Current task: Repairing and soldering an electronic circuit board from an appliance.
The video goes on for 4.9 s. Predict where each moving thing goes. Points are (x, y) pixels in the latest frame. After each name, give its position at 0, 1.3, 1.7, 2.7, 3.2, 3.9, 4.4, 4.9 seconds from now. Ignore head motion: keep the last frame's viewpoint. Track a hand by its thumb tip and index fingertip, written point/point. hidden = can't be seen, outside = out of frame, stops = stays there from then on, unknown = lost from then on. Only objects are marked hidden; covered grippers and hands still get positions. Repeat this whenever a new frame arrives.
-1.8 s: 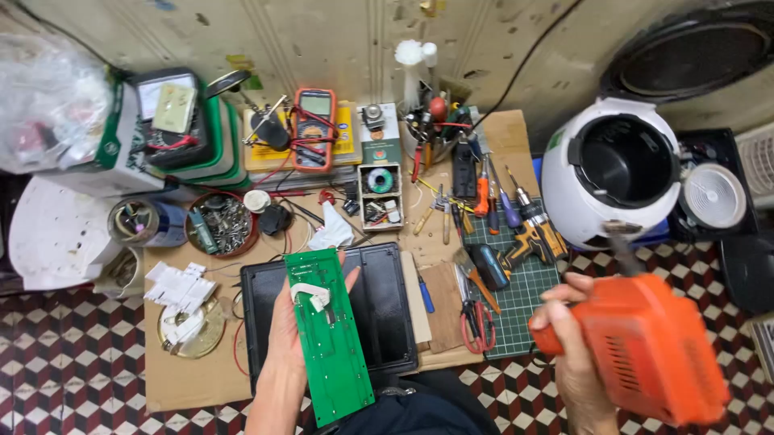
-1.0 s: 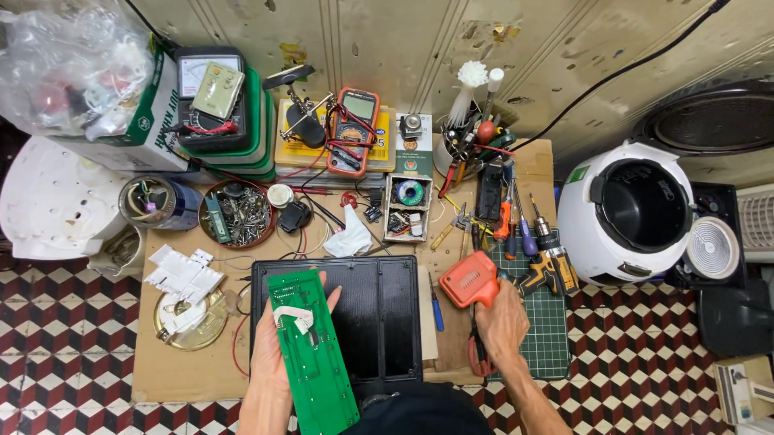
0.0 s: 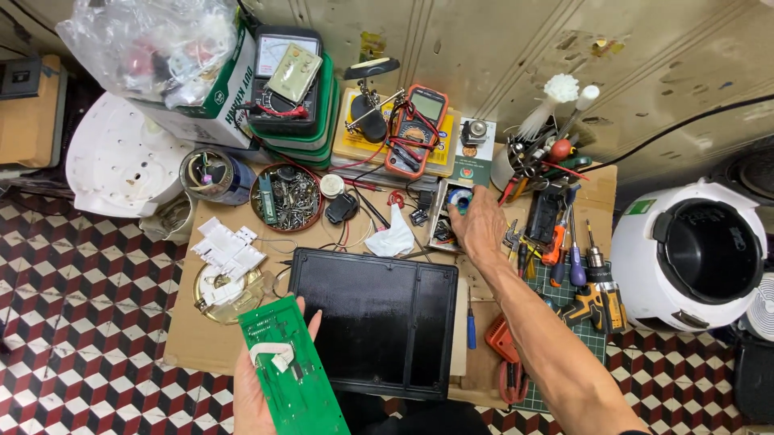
green and tan circuit board: (294, 377) (352, 373) (349, 373) (345, 343) stops
orange soldering gun: (504, 338) (517, 332) (514, 331) (517, 219) (520, 220) (516, 221) (514, 221) (523, 226)
green solder wire spool: (461, 201) hidden hidden (392, 302) stops
left hand: (254, 319)/(278, 305) (342, 286)/(385, 284) (341, 290)/(382, 290) (327, 282)/(368, 279) stops
right hand: (451, 208)/(473, 195) (528, 355)/(544, 328) (522, 354)/(548, 339) (484, 231)/(480, 248) (485, 231)/(480, 248) (481, 233)/(479, 247) (482, 233)/(478, 248) (488, 238)/(484, 249)

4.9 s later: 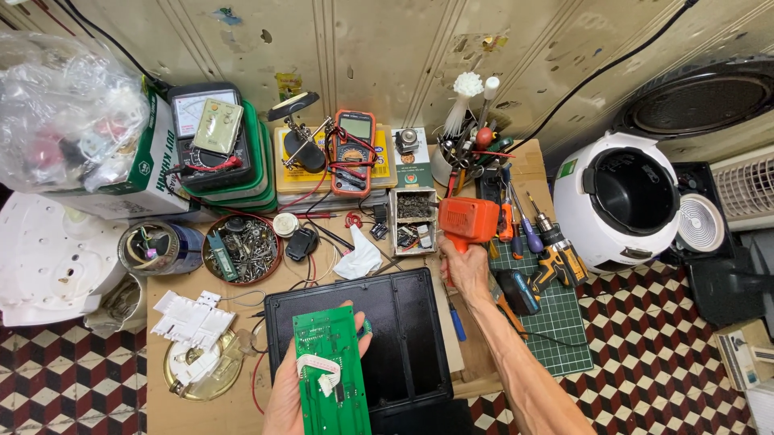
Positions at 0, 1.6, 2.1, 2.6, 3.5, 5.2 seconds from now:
green and tan circuit board: (333, 382) (348, 405) (346, 408) (347, 410) (348, 410) (352, 404)
orange soldering gun: (468, 221) hidden hidden (460, 365) stops
left hand: (300, 325)/(340, 311) (313, 323)/(349, 312) (313, 324)/(352, 310) (316, 327)/(352, 315) stops

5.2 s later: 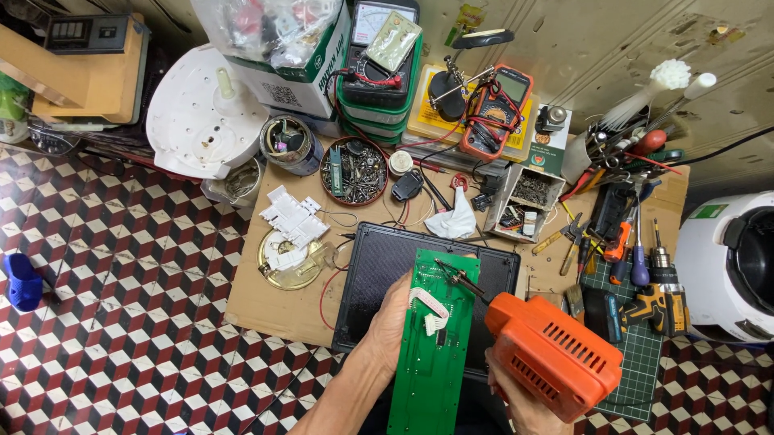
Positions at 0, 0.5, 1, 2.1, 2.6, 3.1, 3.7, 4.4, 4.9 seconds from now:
green and tan circuit board: (434, 344) (438, 340) (445, 351) (439, 325) (442, 336) (442, 314) (509, 314) (504, 316) (497, 317)
orange soldering gun: (551, 353) hidden hidden (582, 344) (593, 325) (589, 341) stops
left hand: (424, 266)/(441, 268) (423, 258)/(449, 266) (442, 268)/(482, 277) (445, 276)/(467, 276) (441, 257)/(476, 261) (413, 238)/(439, 235) (425, 243)/(443, 235) (417, 240)/(436, 239) (420, 242)/(426, 240)

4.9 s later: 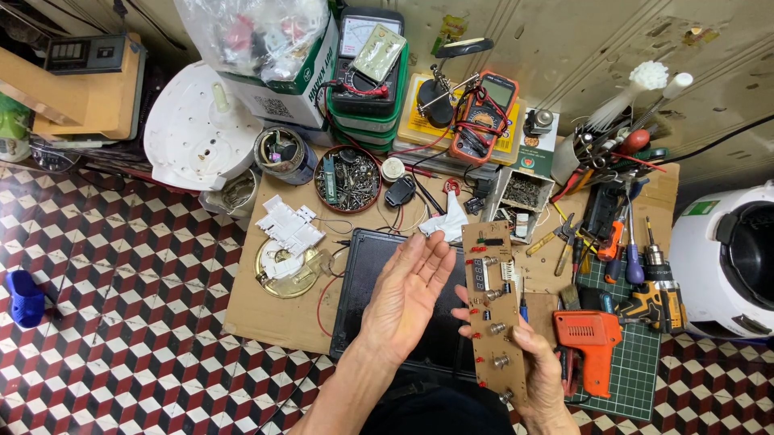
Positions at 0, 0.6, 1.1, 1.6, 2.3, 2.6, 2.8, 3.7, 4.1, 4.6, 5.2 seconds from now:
left hand: (415, 242)/(421, 240) (412, 244)/(417, 241) (408, 244)/(412, 242) (406, 243)/(413, 244) (409, 245)/(415, 245) (411, 247)/(419, 245) (410, 247)/(416, 246) (407, 250)/(415, 251) stops
right hand: (515, 328)/(479, 289) (513, 327)/(477, 288) (529, 323)/(481, 286) (529, 323)/(479, 287) (536, 322)/(481, 285) (540, 321)/(483, 284) (550, 319)/(494, 280) (548, 326)/(490, 290) (543, 327)/(483, 292) stops

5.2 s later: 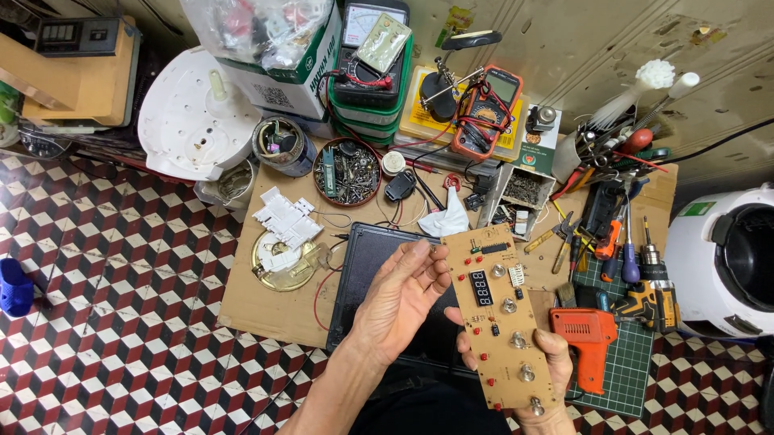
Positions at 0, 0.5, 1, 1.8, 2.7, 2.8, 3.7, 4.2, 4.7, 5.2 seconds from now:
green and tan circuit board: (497, 319) (496, 319) (496, 319) (496, 319) (494, 316) (494, 316) (394, 281) (379, 282) (391, 286) (391, 286)
small metal coil spring: (432, 244) (431, 245) (433, 246) (433, 245) (440, 254) (440, 254) (356, 252) (390, 257) (513, 277) (580, 288)
left hand: (417, 248)/(421, 251) (415, 248)/(424, 248) (420, 251)/(424, 249) (417, 250)/(427, 248) (443, 263)/(434, 234) (442, 263)/(430, 234) (346, 259)/(355, 242) (381, 272)/(380, 257) (501, 295)/(490, 256) (568, 317)/(556, 267)
right hand: (543, 327)/(481, 291) (542, 327)/(480, 291) (541, 328)/(480, 291) (539, 327)/(479, 292) (537, 323)/(479, 289) (537, 323)/(479, 288) (407, 293)/(397, 270) (398, 302)/(402, 281) (533, 300)/(529, 251) (594, 307)/(593, 275)

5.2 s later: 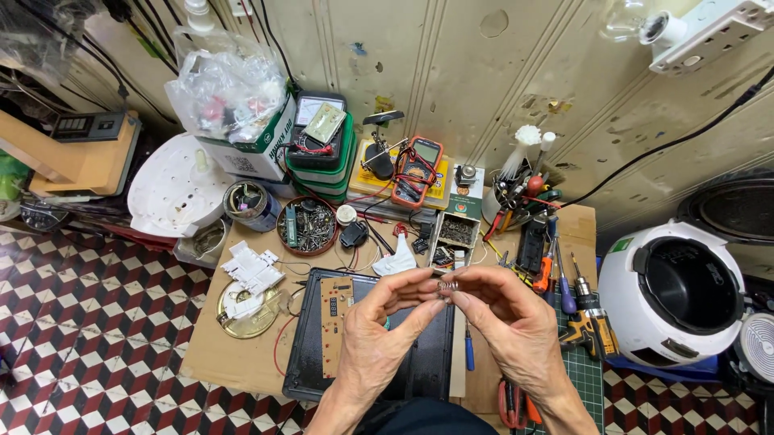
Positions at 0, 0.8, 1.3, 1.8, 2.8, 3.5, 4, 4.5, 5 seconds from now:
left hand: (437, 308)/(428, 270) (440, 302)/(447, 285) (445, 303)/(450, 284) (452, 306)/(452, 286) (449, 308)/(446, 295) (445, 307)/(442, 293) stops
right hand: (461, 302)/(459, 277) (474, 305)/(466, 282) (467, 307)/(464, 282) (470, 302)/(465, 283) (471, 293)/(456, 291) stops

